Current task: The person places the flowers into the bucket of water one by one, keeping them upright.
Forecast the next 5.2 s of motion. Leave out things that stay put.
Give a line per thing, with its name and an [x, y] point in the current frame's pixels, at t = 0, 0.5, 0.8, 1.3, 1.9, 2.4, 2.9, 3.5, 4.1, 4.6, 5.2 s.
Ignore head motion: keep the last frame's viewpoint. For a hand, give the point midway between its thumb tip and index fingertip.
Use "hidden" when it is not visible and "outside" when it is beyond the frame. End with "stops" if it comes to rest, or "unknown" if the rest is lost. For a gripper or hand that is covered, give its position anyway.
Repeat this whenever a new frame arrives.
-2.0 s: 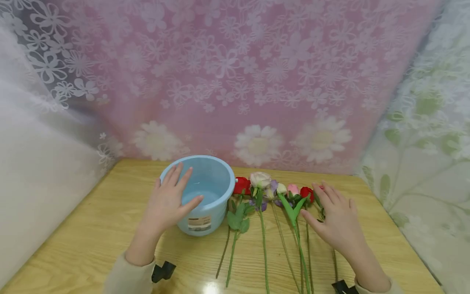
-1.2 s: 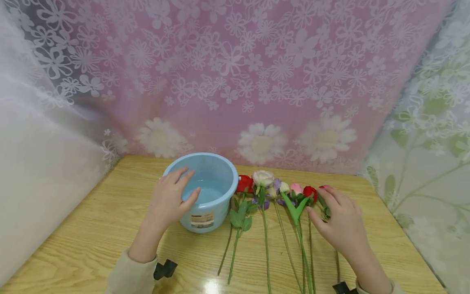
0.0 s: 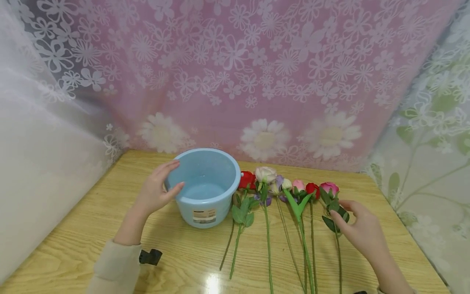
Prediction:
pink rose with leaves: [336, 222] [336, 222] [336, 222] [336, 222] [336, 222] [336, 222] [336, 222] [336, 220] [337, 215] [338, 211] [341, 201]
right hand: [338, 206] [338, 212] [340, 217] [342, 224] [345, 231] [341, 236] [341, 243] [339, 245] unknown

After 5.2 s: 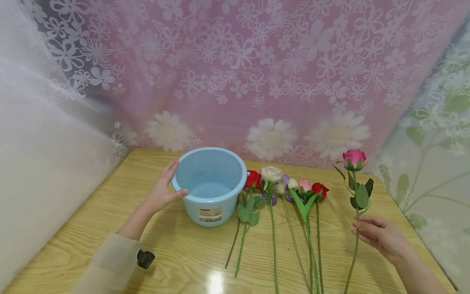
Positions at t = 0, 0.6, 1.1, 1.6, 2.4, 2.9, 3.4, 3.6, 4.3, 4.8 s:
pink rose with leaves: [357, 206] [346, 195] [334, 181] [325, 171] [339, 151] [346, 138] [342, 129] [335, 127] [294, 125] [256, 135]
right hand: [362, 221] [349, 213] [334, 200] [325, 190] [330, 166] [337, 149] [329, 137] [323, 135] [284, 136] [253, 148]

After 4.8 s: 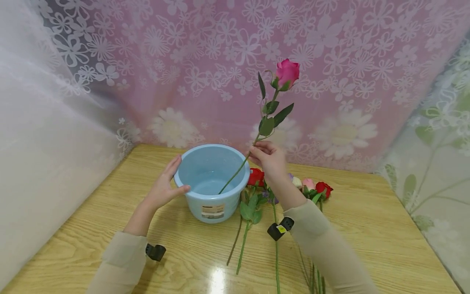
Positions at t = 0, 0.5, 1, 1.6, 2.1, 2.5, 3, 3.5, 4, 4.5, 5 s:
pink rose with leaves: [260, 133] [247, 135] [241, 134] [243, 133] [247, 134] [249, 136] [251, 137] stops
right hand: [257, 146] [246, 149] [241, 147] [242, 145] [246, 146] [248, 147] [249, 148] [250, 150] [256, 155] [263, 166] [272, 180]

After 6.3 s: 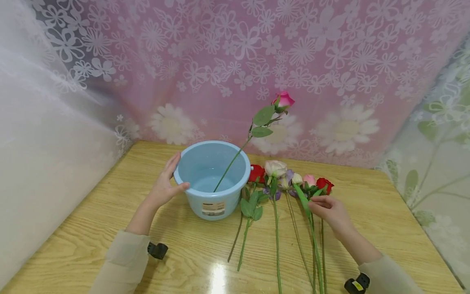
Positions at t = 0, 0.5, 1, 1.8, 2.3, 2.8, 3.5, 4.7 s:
red rose with bare stem: [322, 224] [322, 224] [322, 224] [322, 224] [322, 222] [322, 222] [326, 221] [333, 209]
right hand: [314, 200] [327, 208] [331, 212] [329, 221] [327, 221] [326, 222] [330, 218] [338, 202]

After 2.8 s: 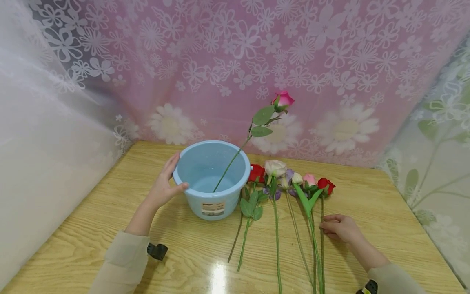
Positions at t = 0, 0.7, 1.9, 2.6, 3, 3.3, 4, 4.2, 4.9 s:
red rose with bare stem: [322, 223] [326, 222] [333, 210] [319, 202] [307, 194] [295, 190] [286, 169] [287, 158] [278, 137]
right hand: [326, 221] [330, 218] [338, 202] [324, 195] [311, 189] [301, 185] [294, 161] [294, 152] [287, 126]

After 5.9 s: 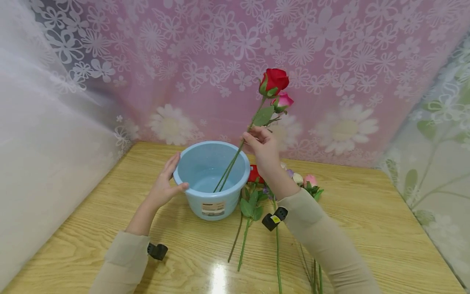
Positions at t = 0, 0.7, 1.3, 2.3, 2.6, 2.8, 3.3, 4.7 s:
red rose with bare stem: [248, 131] [227, 143] [216, 146] [210, 150] [210, 150] [211, 150] [204, 152] [204, 152]
right hand: [250, 131] [229, 147] [219, 154] [216, 160] [215, 160] [216, 159] [218, 157] [259, 175]

